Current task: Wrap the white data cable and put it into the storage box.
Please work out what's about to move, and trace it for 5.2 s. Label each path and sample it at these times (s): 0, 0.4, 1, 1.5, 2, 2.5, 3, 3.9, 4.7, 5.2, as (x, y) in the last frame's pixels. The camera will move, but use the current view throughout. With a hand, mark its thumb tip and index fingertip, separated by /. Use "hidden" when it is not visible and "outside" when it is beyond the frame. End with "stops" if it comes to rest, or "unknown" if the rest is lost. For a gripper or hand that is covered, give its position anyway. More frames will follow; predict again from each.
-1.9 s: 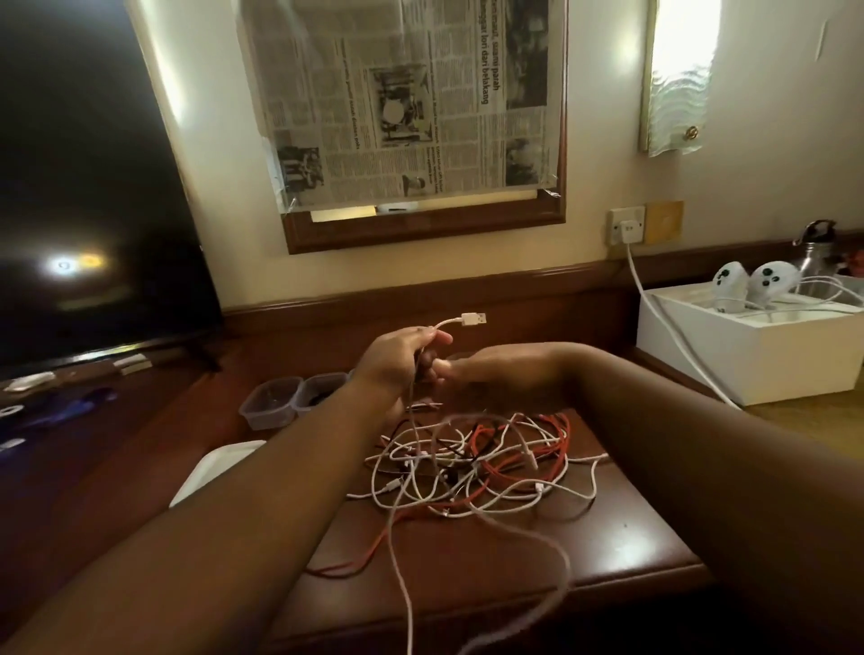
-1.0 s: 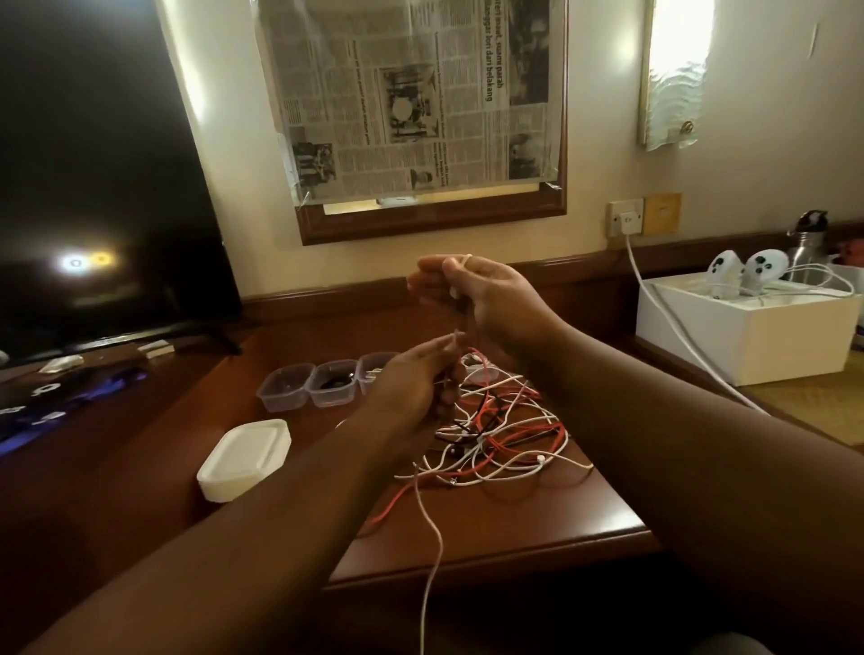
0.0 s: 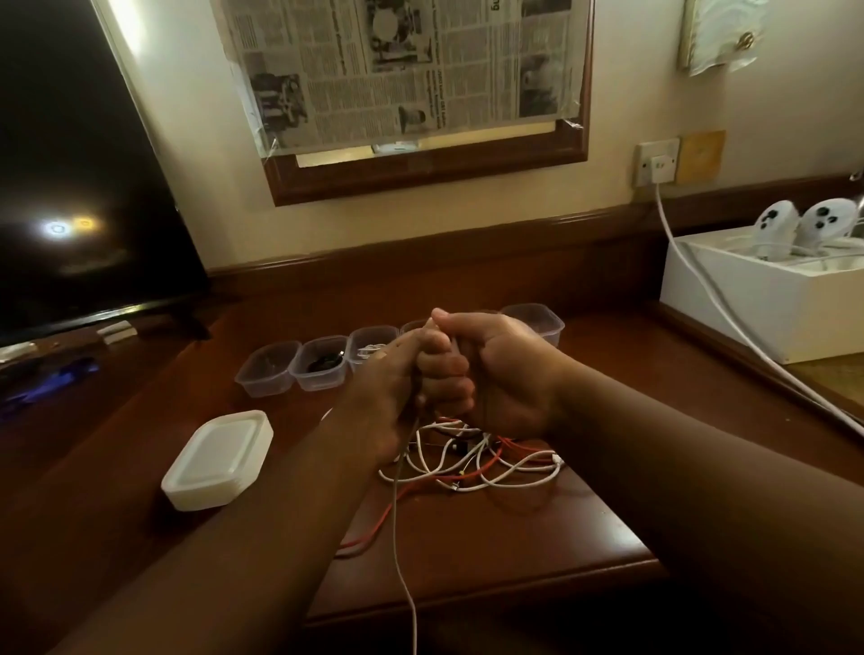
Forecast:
white data cable: (439, 354) (469, 324) (479, 318) (451, 353) (470, 337) (461, 356) (461, 375) (448, 339) (476, 357) (475, 363)
left hand: (445, 328)/(457, 346) (463, 370)/(482, 371) (465, 357)/(480, 353) (446, 346)/(446, 349) (451, 345)/(465, 353) (456, 361)/(451, 348) (463, 341)/(466, 365) (439, 310)/(471, 334) (463, 356)/(468, 339) (481, 369)/(475, 340)
right hand: (432, 312)/(437, 347) (457, 330)/(452, 332) (481, 264)/(460, 293) (440, 321)/(460, 374) (466, 275)/(436, 302) (442, 326)/(456, 387) (446, 307)/(472, 377) (450, 321)/(448, 340) (484, 332)/(479, 352) (482, 342)/(482, 358)

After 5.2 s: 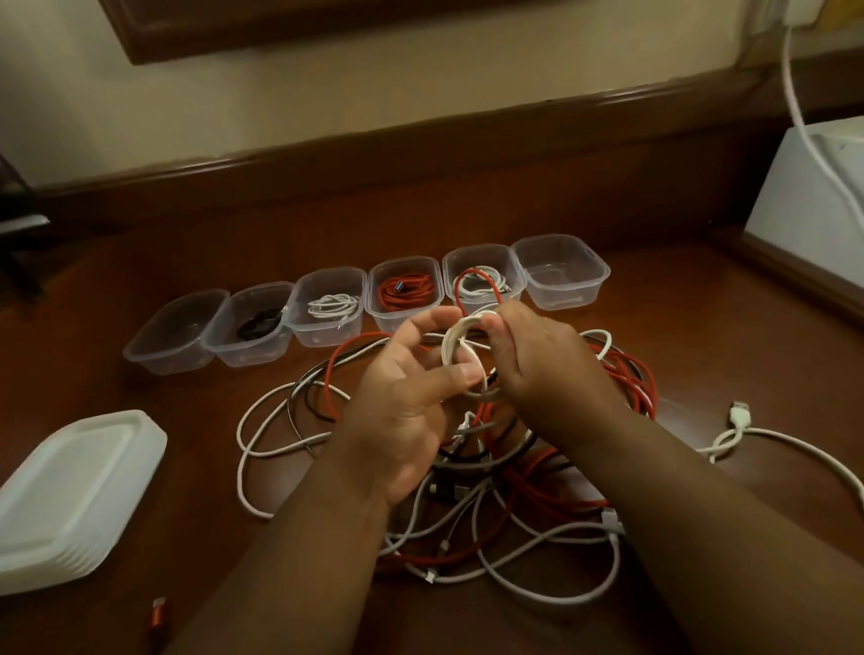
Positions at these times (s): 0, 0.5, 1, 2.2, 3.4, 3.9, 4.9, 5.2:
white data cable: (473, 354) (480, 339) (496, 329) (464, 339) (468, 309) (460, 318) (454, 332) (452, 342)
left hand: (482, 374)/(472, 315) (461, 346)/(470, 366) (444, 326)/(462, 352) (447, 345)/(457, 311) (466, 350)/(459, 328) (446, 340)/(439, 312) (418, 335)/(419, 302) (426, 329)/(448, 333)
right hand: (485, 316)/(485, 339) (497, 303)/(496, 329) (527, 285)/(516, 327) (493, 307)/(484, 343) (499, 301)/(477, 341) (488, 308)/(463, 323) (461, 341)/(452, 344) (462, 338)/(444, 339)

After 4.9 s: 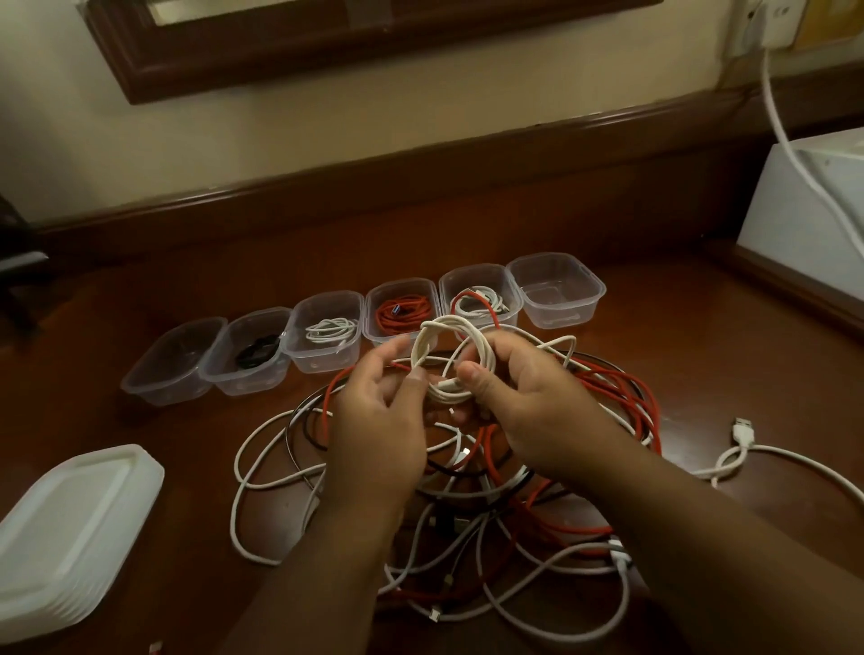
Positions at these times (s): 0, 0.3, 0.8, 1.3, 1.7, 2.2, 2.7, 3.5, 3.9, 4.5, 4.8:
white data cable: (451, 359) (451, 370) (459, 371) (413, 344) outside outside outside outside (331, 594) (187, 382) (146, 343)
left hand: (415, 363)/(415, 330) (423, 357)/(445, 360) (418, 354)/(449, 349) (370, 311)/(367, 297) (382, 525)/(384, 463) outside (394, 636)/(419, 633) (384, 646)/(392, 616) (317, 487)/(312, 460) (176, 374)/(177, 368) (131, 344)/(119, 335)
right hand: (458, 368)/(450, 372) (459, 365)/(441, 367) (479, 355)/(455, 335) (437, 362)/(421, 305) (419, 505)/(404, 412) outside/(422, 601) (447, 645)/(431, 545) (455, 578)/(438, 528) (414, 528)/(379, 431) (273, 393)/(284, 366) (292, 439)/(301, 415)

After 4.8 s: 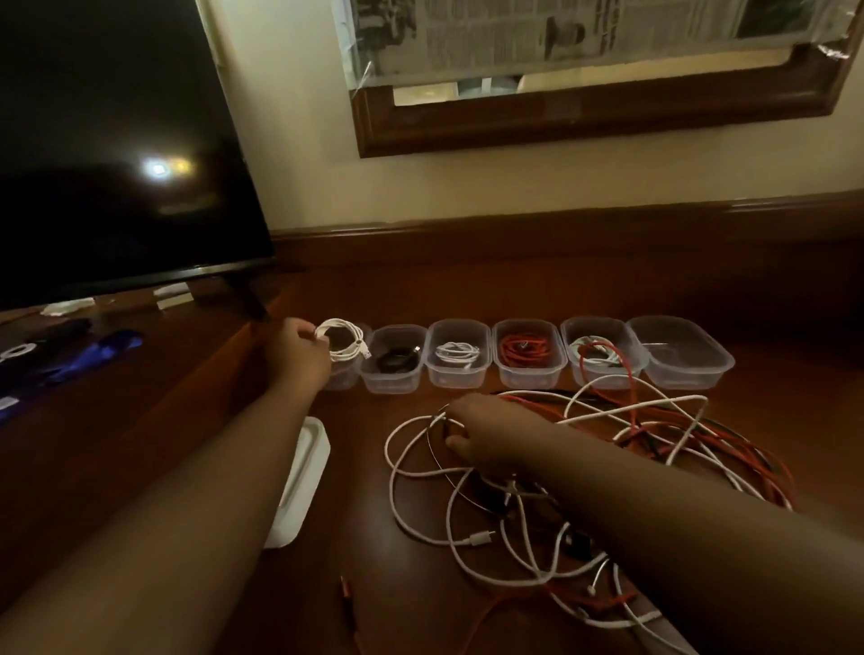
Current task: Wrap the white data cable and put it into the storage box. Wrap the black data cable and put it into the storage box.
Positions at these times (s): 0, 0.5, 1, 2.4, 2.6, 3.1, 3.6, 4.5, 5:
white data cable: (340, 340) (336, 332) (344, 358) (340, 364) stops
black data cable: (493, 493) (493, 493) (493, 493) (507, 447) (508, 448) (521, 378) (577, 340) (685, 208) (682, 249)
left hand: (321, 338)/(316, 330) (320, 338)/(309, 332) (321, 349)/(320, 351) (449, 469)/(476, 453) (454, 464)/(459, 458) (442, 295)/(443, 298) (609, 193)/(619, 180) (616, 400)/(605, 433) (612, 251)/(607, 258)
right hand: (447, 441)/(448, 422) (441, 437)/(453, 432) (449, 440)/(454, 434) (584, 498)/(545, 456) (573, 518)/(551, 490) (550, 517)/(553, 497) (537, 339)/(555, 295) (862, 72)/(751, 156) (691, 179)/(688, 250)

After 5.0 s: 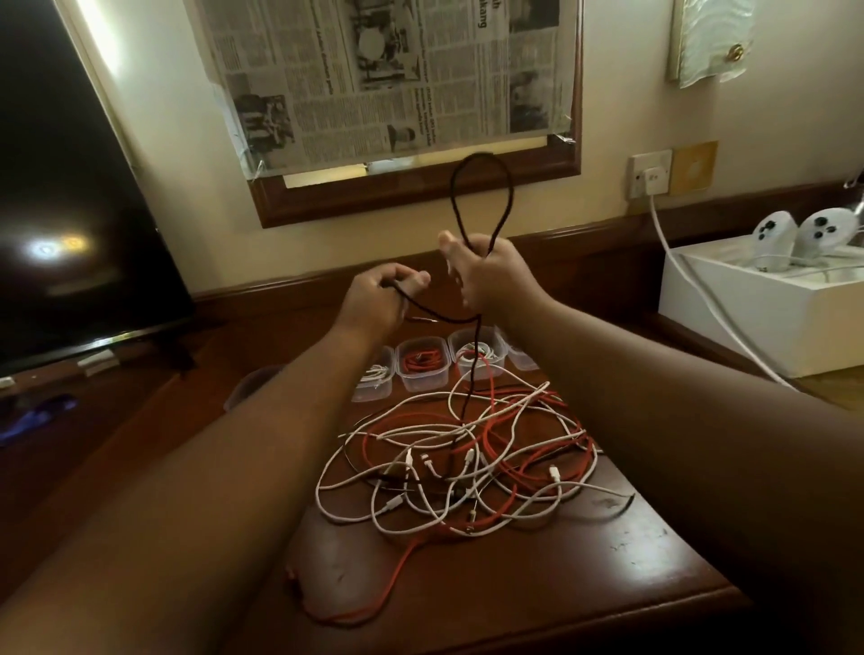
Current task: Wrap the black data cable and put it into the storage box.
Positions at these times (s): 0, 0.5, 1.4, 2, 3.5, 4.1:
black data cable: (478, 270) (502, 261) (472, 229) (499, 287) (466, 433) (449, 439)
left hand: (426, 277)/(425, 281) (437, 349)/(438, 355) (442, 351)/(444, 378) (414, 306)/(417, 303) (413, 310)/(438, 317) (394, 322)/(423, 316)
right hand: (441, 235)/(447, 272) (481, 212)/(474, 257) (472, 213)/(455, 216) (502, 261)/(491, 272) (514, 488)/(477, 487) (388, 406)/(392, 426)

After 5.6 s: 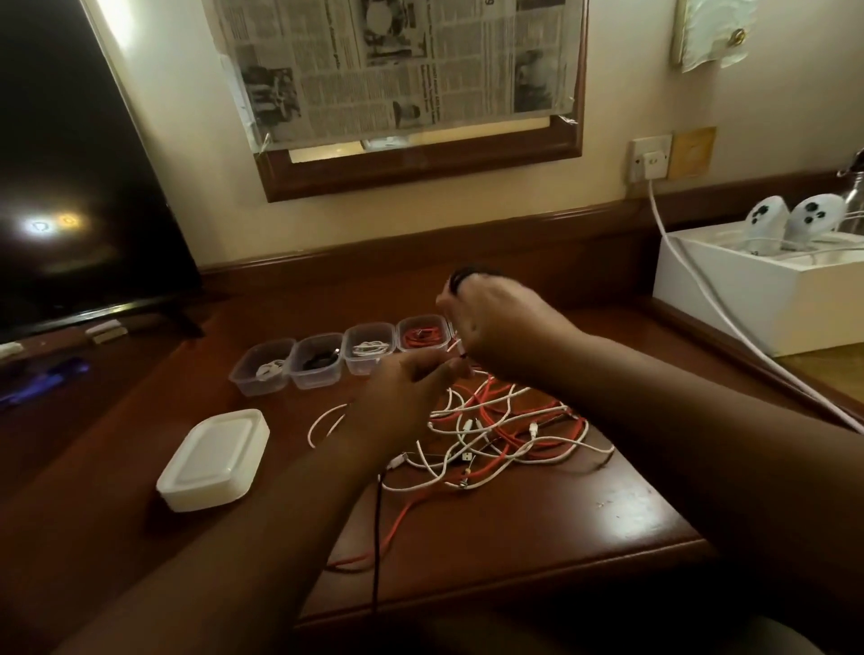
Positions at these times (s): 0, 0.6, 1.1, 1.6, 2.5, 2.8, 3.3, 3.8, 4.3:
black data cable: (462, 294) (475, 292) (457, 368) (476, 272) (469, 273) (467, 343) (457, 381) stops
left hand: (459, 357)/(474, 368) (448, 347)/(466, 359) (447, 352)/(438, 365) (460, 353)/(478, 364) (474, 360)/(489, 375) (452, 376)/(457, 360) (478, 358)/(472, 370) (484, 349)/(462, 370) (473, 340)/(468, 358)
right hand: (435, 302)/(438, 315) (508, 232)/(463, 289) (427, 299)/(441, 384) (441, 266)/(431, 281) (418, 262)/(451, 323) (420, 338)/(464, 388) (437, 306)/(455, 412) (475, 305)/(448, 384) (474, 322)/(442, 357)

